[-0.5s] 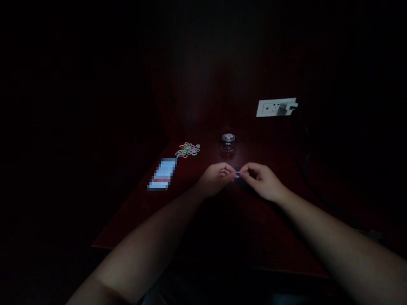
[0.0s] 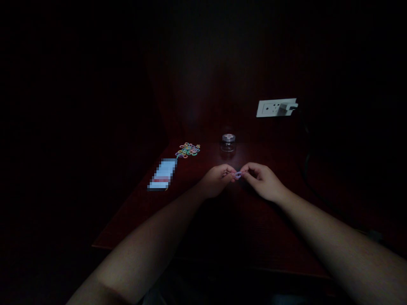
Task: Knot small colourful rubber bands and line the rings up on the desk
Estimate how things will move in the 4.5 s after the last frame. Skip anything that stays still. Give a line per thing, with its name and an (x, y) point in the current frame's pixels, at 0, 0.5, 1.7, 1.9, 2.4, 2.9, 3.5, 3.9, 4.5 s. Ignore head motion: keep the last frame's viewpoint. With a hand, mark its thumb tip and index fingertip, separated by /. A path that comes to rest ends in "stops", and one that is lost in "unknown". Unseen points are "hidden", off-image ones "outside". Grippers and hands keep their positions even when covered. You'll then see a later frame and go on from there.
right hand: (241, 172)/(240, 176) (241, 172)/(241, 176) (240, 176)/(240, 179) (239, 177)/(240, 180) (239, 178)/(239, 180) (240, 177)/(242, 178) (239, 181)/(239, 182) (240, 176)/(240, 177) (240, 176)/(239, 177)

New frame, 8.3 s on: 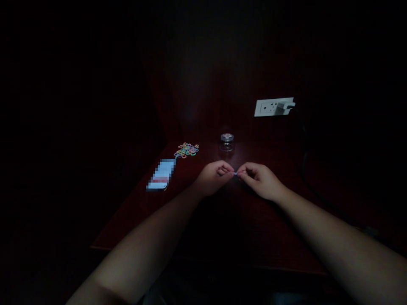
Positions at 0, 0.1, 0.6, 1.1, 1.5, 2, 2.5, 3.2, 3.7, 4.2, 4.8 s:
right hand: (238, 174)/(238, 177) (239, 174)/(238, 177) (238, 176)/(238, 177) (238, 177)/(240, 176) (238, 176)/(239, 177) (239, 173)/(241, 176) (244, 169)/(245, 173) (240, 170)/(243, 174) (236, 174)/(237, 173) (237, 170)/(235, 170) (238, 171)/(239, 173)

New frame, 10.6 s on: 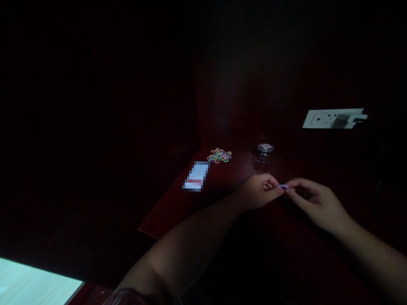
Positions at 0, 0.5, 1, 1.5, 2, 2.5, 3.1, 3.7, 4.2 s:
purple rubber band: (284, 187) (282, 186) (284, 185) (281, 185) (282, 185) (283, 186) (281, 187) (266, 184) (271, 179)
left hand: (284, 191)/(279, 189) (280, 187)/(276, 188) (284, 190)/(281, 189) (279, 184)/(277, 186) (281, 185)/(279, 187) (285, 190)/(286, 183) (279, 189)/(278, 186) (262, 182)/(263, 183) (270, 183)/(274, 179)
right hand: (284, 191)/(282, 189) (286, 187)/(286, 191) (287, 187)/(286, 190) (287, 187)/(286, 191) (285, 187)/(284, 189) (286, 188)/(285, 191) (285, 189)/(285, 193) (287, 187)/(286, 191) (295, 184)/(293, 188)

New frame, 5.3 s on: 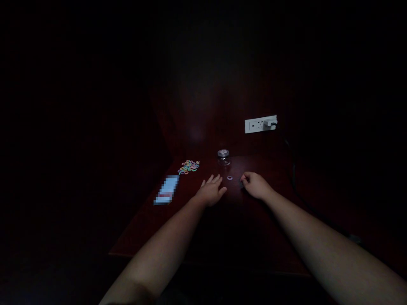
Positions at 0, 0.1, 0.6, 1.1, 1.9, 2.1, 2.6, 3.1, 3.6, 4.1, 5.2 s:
orange-red rubber band: hidden hidden hidden (192, 174) (228, 182) stops
left hand: (227, 188)/(223, 177) (219, 189)/(213, 178) (203, 179)/(192, 175) (194, 178)/(194, 178) (228, 182)/(225, 180) (227, 183)/(224, 181) (227, 184)/(228, 180) (229, 186)/(227, 187) (228, 186)/(225, 186) (228, 185)/(229, 184) (231, 187)/(229, 186)
right hand: (243, 181)/(242, 183) (242, 182)/(241, 184) (242, 184)/(241, 186) (241, 184)/(241, 186) (229, 183)/(229, 186) (227, 185)/(227, 186) (227, 185)/(231, 186) stops

